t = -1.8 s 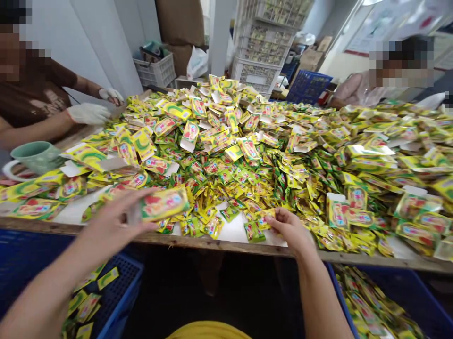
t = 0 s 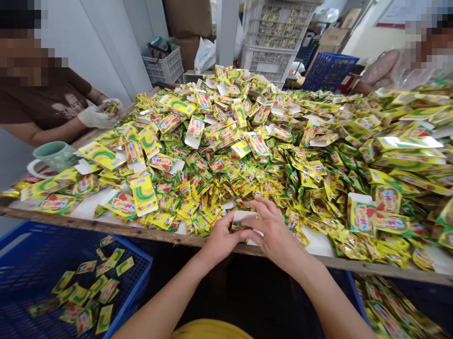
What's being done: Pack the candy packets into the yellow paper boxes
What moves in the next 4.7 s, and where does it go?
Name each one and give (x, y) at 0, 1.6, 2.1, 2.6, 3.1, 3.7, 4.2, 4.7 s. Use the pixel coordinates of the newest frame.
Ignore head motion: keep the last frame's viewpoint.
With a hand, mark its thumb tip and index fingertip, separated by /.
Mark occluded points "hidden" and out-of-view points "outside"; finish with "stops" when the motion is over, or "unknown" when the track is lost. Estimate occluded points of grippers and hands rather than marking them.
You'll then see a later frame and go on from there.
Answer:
yellow paper candy box: (241, 224) (243, 236) hidden hidden hidden hidden hidden hidden
small yellow candy packets: hidden (300, 235) (293, 239) (259, 227) (243, 226) (244, 227) (240, 227) (263, 247)
left hand: (253, 231)/(250, 217) (239, 239)/(250, 228) unknown
right hand: (246, 229)/(241, 229) (257, 243)/(247, 231) (292, 232)/(300, 237) (263, 228)/(264, 229) (244, 230)/(244, 230) (251, 221)/(253, 220) (240, 231)/(243, 231) (272, 248)/(256, 241)

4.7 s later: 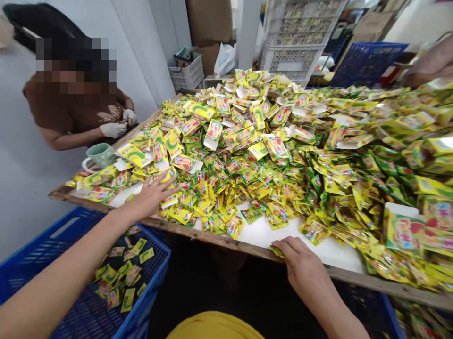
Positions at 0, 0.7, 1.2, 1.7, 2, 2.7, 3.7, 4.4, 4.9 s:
yellow paper candy box: (167, 188) (225, 187) (262, 224) (256, 229) (260, 232) (255, 223) (261, 228) hidden hidden
small yellow candy packets: (278, 250) (308, 216) (270, 227) hidden hidden hidden hidden hidden hidden
small yellow candy packets: hidden hidden hidden hidden hidden hidden hidden (302, 206) (294, 216)
left hand: (163, 198)/(179, 187) (221, 192)/(221, 188) (270, 233)/(268, 224) (268, 236)/(267, 229) (260, 228)/(269, 223) (255, 216)/(255, 208) (253, 229)/(260, 225) unknown
right hand: (288, 253)/(271, 244) (291, 218)/(293, 211) (278, 226)/(263, 223) (258, 234)/(259, 235) (277, 229)/(281, 224) (264, 217)/(259, 210) (265, 231)/(255, 223) (294, 208)/(297, 210) (263, 172)/(260, 174)

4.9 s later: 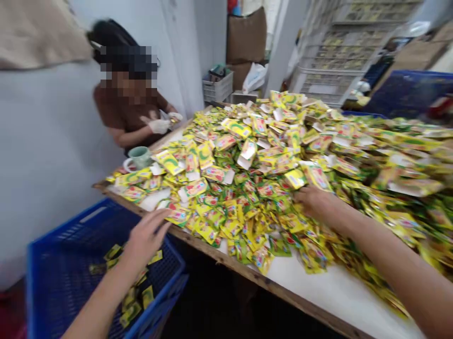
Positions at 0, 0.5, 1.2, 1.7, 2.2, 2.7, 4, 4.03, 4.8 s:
yellow paper candy box: (193, 189) (197, 184) (306, 258) (296, 263) (296, 265) (286, 265) (279, 258) (265, 251) hidden
yellow paper candy box: (176, 216) (176, 216) (176, 216) (176, 216) (176, 216) (176, 216) (176, 216) (176, 216) (176, 203)
small yellow candy packets: (336, 265) (324, 274) (337, 261) (311, 261) hidden hidden hidden hidden hidden
small yellow candy packets: hidden hidden hidden hidden hidden hidden (323, 277) (327, 279) (275, 257)
left hand: (168, 225)/(171, 213) (200, 191)/(198, 176) (324, 281)/(313, 240) (316, 284)/(306, 269) (306, 278)/(302, 264) (284, 254)/(286, 247) (274, 258)/(283, 247) (255, 248)/(259, 235) (188, 204)/(181, 203)
right hand: (300, 205)/(297, 208) (320, 270)/(318, 264) (340, 267)/(336, 256) (317, 268)/(307, 259) (312, 264)/(301, 255) (301, 259)/(291, 253) (331, 273)/(329, 265) (329, 271)/(331, 267) (278, 254)/(277, 252)

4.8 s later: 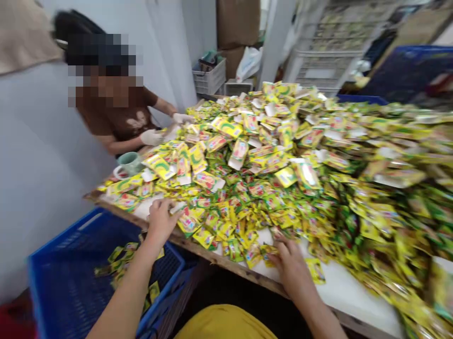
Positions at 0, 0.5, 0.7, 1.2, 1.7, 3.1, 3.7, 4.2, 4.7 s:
yellow paper candy box: (172, 209) (289, 253) (290, 260) (284, 256) (292, 271) (293, 267) (200, 275) hidden hidden
small yellow candy packets: (270, 253) (327, 253) (330, 253) (301, 257) hidden hidden hidden hidden hidden
small green and yellow candy packets: hidden hidden hidden hidden hidden hidden hidden (316, 265) (312, 274)
left hand: (185, 208)/(178, 207) (294, 252)/(289, 233) (295, 256)/(291, 240) (304, 275)/(301, 262) (293, 261)/(301, 261) (296, 257)/(301, 254) (210, 260)/(212, 256) (218, 235)/(220, 229) (280, 153)/(269, 147)
right hand: (272, 251)/(272, 248) (323, 249)/(326, 241) (324, 258)/(330, 246) (319, 273)/(296, 258) (311, 275)/(308, 270) (304, 264)/(301, 256) (283, 235)/(287, 234) (314, 264)/(316, 256) (309, 270)/(315, 266)

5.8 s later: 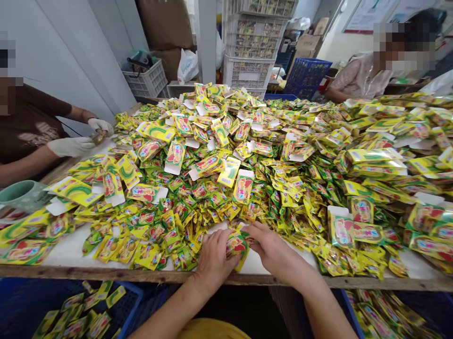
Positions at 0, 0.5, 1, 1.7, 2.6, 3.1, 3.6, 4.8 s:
yellow paper candy box: (234, 245) (220, 256) (225, 256) (222, 258) (217, 257) (218, 258) hidden hidden
yellow paper candy box: (241, 261) (241, 261) (241, 261) (241, 261) (241, 261) (241, 261) (241, 261) (239, 244)
small green and yellow candy packets: (247, 235) (221, 251) hidden hidden hidden hidden hidden hidden
small yellow candy packets: hidden hidden hidden hidden hidden (248, 212) (225, 202) (270, 232)
left hand: (236, 253)/(234, 234) (228, 255)/(224, 240) (222, 250)/(230, 247) (216, 255)/(226, 248) (216, 250)/(223, 243) (218, 264)/(230, 253) unknown
right hand: (252, 241)/(240, 233) (218, 250)/(215, 246) (249, 240)/(243, 231) (233, 253)/(231, 249) (224, 250)/(223, 245) (249, 222)/(246, 216) (222, 208)/(228, 202) (260, 235)/(260, 226)

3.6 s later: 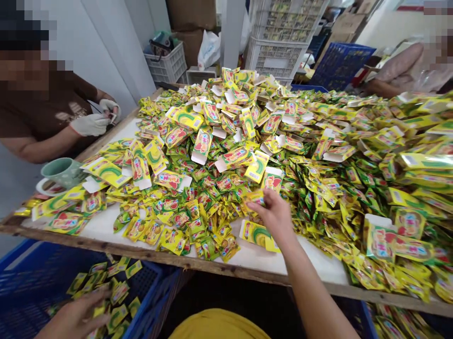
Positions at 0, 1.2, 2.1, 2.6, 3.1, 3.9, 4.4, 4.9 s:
yellow paper candy box: (259, 236) (266, 243) (254, 245) (251, 244) (255, 251) (250, 255) (247, 255) hidden
small yellow candy packets: (255, 199) (309, 238) (267, 242) hidden hidden hidden hidden hidden
right hand: (252, 205)/(257, 199) (296, 239)/(296, 230) (269, 244)/(263, 240) (261, 247)/(262, 254) (264, 248)/(258, 242) (258, 249)/(255, 245) (262, 247)/(255, 245) (242, 232)/(235, 223)

